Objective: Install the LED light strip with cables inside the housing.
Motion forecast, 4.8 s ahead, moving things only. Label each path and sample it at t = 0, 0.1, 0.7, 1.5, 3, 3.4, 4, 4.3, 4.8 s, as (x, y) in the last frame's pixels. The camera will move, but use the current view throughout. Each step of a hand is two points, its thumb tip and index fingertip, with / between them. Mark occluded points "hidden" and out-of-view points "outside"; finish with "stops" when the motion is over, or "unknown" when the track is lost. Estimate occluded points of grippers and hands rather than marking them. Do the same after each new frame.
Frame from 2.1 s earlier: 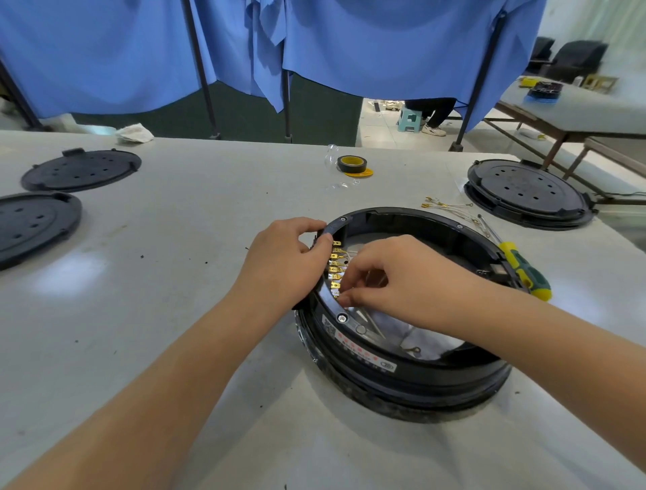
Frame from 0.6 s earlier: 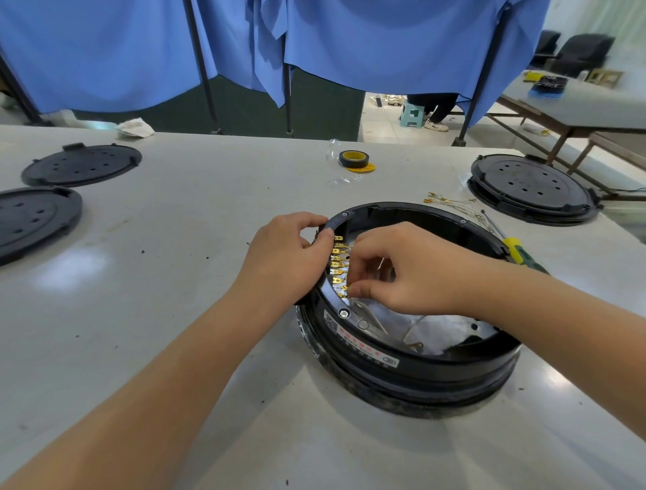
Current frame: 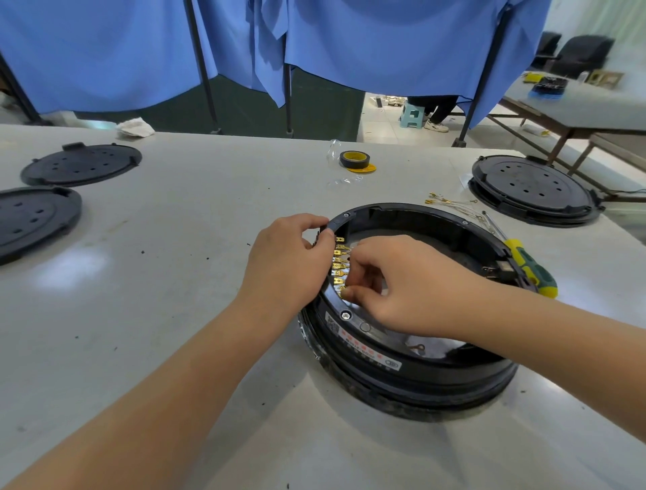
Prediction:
white wire with brass terminals: (382, 327) (382, 328) (382, 327) (370, 302) stops
white wire with brass terminals: hidden hidden hidden (462, 201) (424, 196) (393, 204) (386, 222) (383, 226) (402, 183)
left hand: (330, 223)/(332, 214) (329, 223)/(332, 213) (328, 225)/(333, 216) (313, 223)/(322, 214) (323, 222)/(330, 214) (325, 221)/(327, 211) (335, 215)/(339, 218) (344, 218)/(346, 220) (313, 213)/(326, 216)
right hand: (340, 291)/(363, 291) (339, 291)/(362, 290) (338, 290)/(357, 292) (465, 197)/(456, 199) (401, 184)/(394, 190) (376, 202)/(367, 205) (353, 214)/(348, 220) (348, 218)/(344, 226) (370, 176)/(366, 178)

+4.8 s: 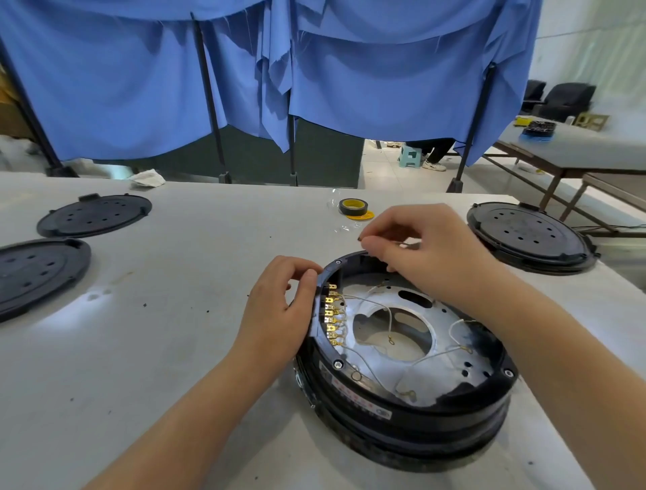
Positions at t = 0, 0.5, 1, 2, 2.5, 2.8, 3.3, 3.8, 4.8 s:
white wire with brass terminals: (394, 245) (378, 285) (391, 302) (369, 295) (368, 292) (366, 291) (363, 291) (361, 290) (389, 289)
left hand: (310, 270)/(323, 273) (308, 273)/(320, 277) (308, 273)/(322, 278) (313, 277)/(319, 268) (313, 275)/(318, 265) (313, 275)/(318, 264) (313, 274)/(317, 265) (314, 275)/(318, 265) (350, 257)/(352, 244)
right hand: (364, 239)/(359, 241) (348, 278)/(340, 277) (360, 299)/(349, 301) (338, 288)/(336, 287) (336, 287)/(335, 288) (337, 286)/(333, 287) (335, 284)/(332, 285) (332, 283)/(330, 286) (463, 263)/(459, 261)

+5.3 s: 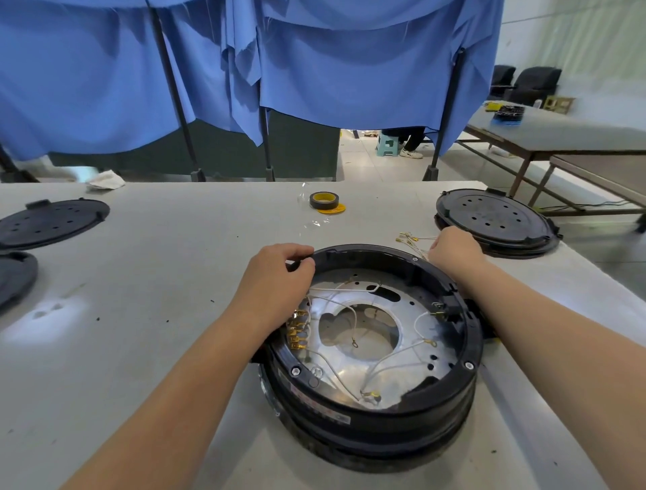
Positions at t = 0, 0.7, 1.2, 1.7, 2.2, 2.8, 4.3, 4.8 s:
white wire with brass terminals: (422, 250) (424, 240) (369, 238) (344, 249) (373, 290) (415, 304) (424, 311) (408, 303)
left hand: (307, 254)/(313, 241) (313, 254)/(317, 241) (339, 237)/(341, 234) (338, 225)/(346, 224) (373, 279)/(390, 272) (419, 300)/(440, 308) (435, 296)/(427, 305) (418, 267)/(408, 265)
right hand: (440, 253)/(440, 256) (431, 238)/(427, 250) (368, 232)/(364, 238) (347, 257)/(342, 265) (438, 252)/(425, 256) (454, 269)/(433, 270) (450, 276)/(431, 270) (453, 262)/(440, 258)

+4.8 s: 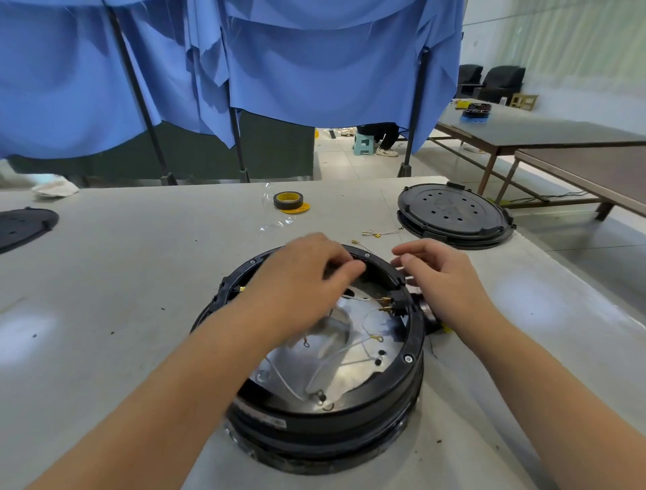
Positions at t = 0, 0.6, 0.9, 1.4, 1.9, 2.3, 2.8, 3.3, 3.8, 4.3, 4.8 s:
white wire with brass terminals: (387, 233) (387, 233) (387, 233) (374, 241) (384, 247) (385, 244) (340, 233) (286, 271) (279, 268) (276, 281) (279, 306)
left hand: (363, 262)/(358, 261) (318, 266)/(306, 235) (317, 265)/(305, 233) (317, 266)/(306, 234) (319, 267)/(307, 235) (319, 267)/(307, 235) (317, 228)/(318, 233) (288, 264)/(280, 267) (256, 272)/(250, 270) (214, 281)/(228, 274) (216, 283)/(226, 274)
right hand: (404, 256)/(391, 252) (377, 228)/(371, 227) (373, 227)/(369, 230) (373, 238)/(373, 238) (384, 250)/(377, 250) (387, 250)/(383, 254) (332, 226)/(326, 225) (279, 269)/(275, 264) (280, 262)/(267, 266) (254, 275)/(251, 279) (247, 298)/(249, 303)

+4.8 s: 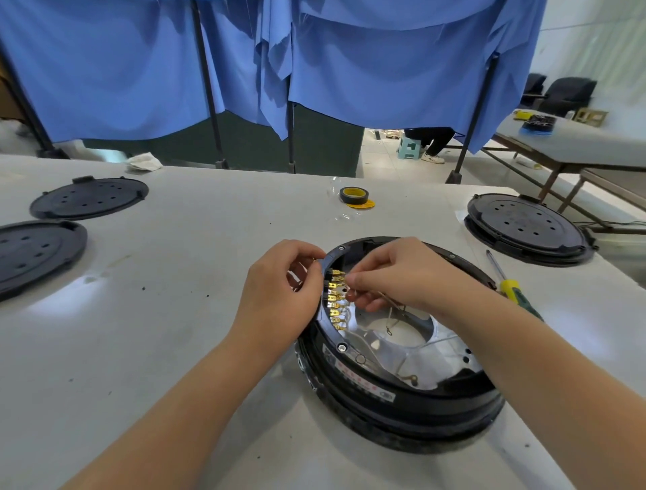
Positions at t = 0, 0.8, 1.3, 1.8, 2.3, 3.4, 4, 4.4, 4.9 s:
white wire with brass terminals: (374, 292) (365, 294) (363, 294) (361, 294) (360, 293) (353, 278) (362, 283) (366, 289) (365, 299)
left hand: (314, 264)/(327, 257) (313, 264)/(325, 256) (314, 264)/(323, 256) (313, 262)/(323, 255) (315, 263)/(324, 256) (331, 263)/(335, 239) (340, 278)/(341, 259) (332, 275)/(328, 272) (328, 277)/(294, 311)
right hand: (343, 281)/(346, 286) (342, 285)/(342, 289) (339, 283)/(340, 289) (338, 284)/(337, 288) (335, 283)/(336, 287) (341, 262)/(329, 256) (339, 269)/(337, 279) (346, 284)/(347, 286) (338, 295)/(353, 306)

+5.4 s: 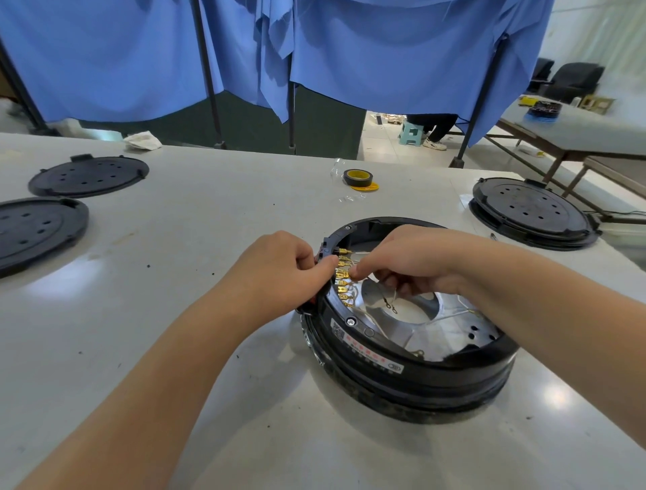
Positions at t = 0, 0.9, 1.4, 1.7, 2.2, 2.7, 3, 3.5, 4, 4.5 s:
white wire with brass terminals: hidden hidden hidden hidden (453, 233) (453, 220) (445, 197) (375, 263) (378, 256) (381, 269)
left hand: (336, 253)/(298, 282) (334, 254)/(300, 283) (335, 252)/(327, 240) (338, 255)/(339, 226) (329, 254)/(335, 229) (329, 255)/(336, 229) (340, 249)/(338, 227) (358, 254)/(358, 254) (358, 255)/(355, 259) (352, 266)/(353, 272)
right hand: (346, 279)/(363, 276) (338, 281)/(357, 276) (369, 243)/(369, 248) (461, 202)/(460, 206) (445, 231)/(447, 234) (451, 216)/(452, 225) (439, 194)/(438, 201) (374, 262)/(381, 267) (375, 258)/(372, 258) (360, 271)/(358, 273)

